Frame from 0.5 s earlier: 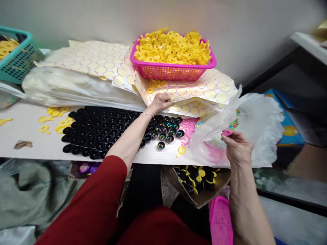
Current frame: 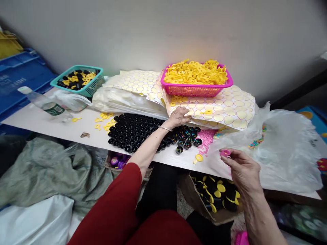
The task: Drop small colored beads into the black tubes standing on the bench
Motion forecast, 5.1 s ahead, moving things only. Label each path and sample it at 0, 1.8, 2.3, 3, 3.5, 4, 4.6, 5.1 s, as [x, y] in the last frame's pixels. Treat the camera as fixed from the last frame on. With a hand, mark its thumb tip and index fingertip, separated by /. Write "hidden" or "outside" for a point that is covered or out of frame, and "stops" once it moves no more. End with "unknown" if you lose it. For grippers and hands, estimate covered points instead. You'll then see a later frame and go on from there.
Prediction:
small pink scoop: [225, 152] hidden hidden hidden [188, 138] [186, 127] [186, 125] [190, 128]
left hand: [190, 119]/[188, 116] [174, 151]/[175, 153] stops

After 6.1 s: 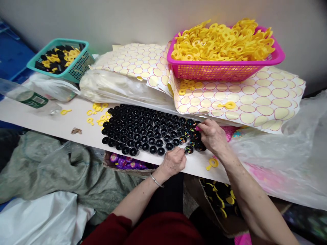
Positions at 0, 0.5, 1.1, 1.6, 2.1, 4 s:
small pink scoop: [198, 127] hidden hidden hidden hidden [296, 146]
right hand: [201, 129]/[196, 130] [199, 124]/[194, 123] unknown

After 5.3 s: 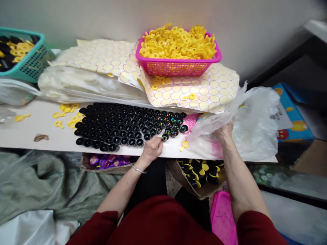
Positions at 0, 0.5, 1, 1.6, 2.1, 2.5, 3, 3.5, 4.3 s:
small pink scoop: hidden hidden hidden [233, 124] [163, 121] hidden hidden hidden [159, 131]

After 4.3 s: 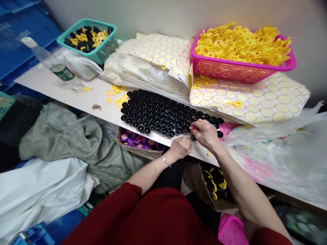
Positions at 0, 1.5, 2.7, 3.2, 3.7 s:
right hand: [193, 127]/[190, 129] [263, 125]/[271, 131] [186, 131]/[185, 132] unknown

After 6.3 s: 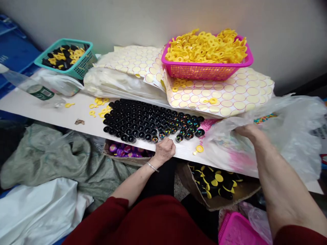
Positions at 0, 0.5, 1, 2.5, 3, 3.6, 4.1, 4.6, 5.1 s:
small pink scoop: hidden [243, 135] [187, 123] [242, 128] hidden hidden hidden [243, 126] [209, 130]

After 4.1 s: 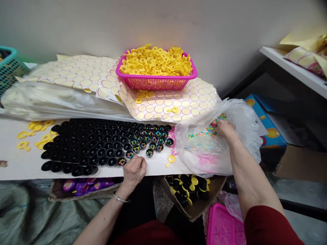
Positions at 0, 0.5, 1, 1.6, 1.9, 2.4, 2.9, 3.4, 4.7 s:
small pink scoop: hidden [202, 129] [171, 144] [146, 144] [146, 144] [146, 144] [143, 140] [147, 137] [297, 185]
translucent plastic bag of colored beads: [219, 136] [219, 136] [219, 136] [219, 136] [219, 136] [219, 136] [219, 136] [219, 136] [251, 146]
left hand: [142, 159]/[144, 161] [141, 159]/[143, 163] [141, 160]/[142, 166] [141, 161]/[142, 166] [141, 161]/[142, 166] [141, 161]/[143, 166] [141, 161]/[142, 166] [140, 161]/[142, 167] [261, 110]/[257, 111]
right hand: [216, 128]/[214, 128] [199, 131]/[202, 130] [170, 147]/[174, 140] [146, 145]/[146, 145] [146, 145]/[147, 146] [145, 145]/[146, 146] [142, 140]/[143, 141] [146, 140]/[146, 137] [292, 181]/[291, 181]

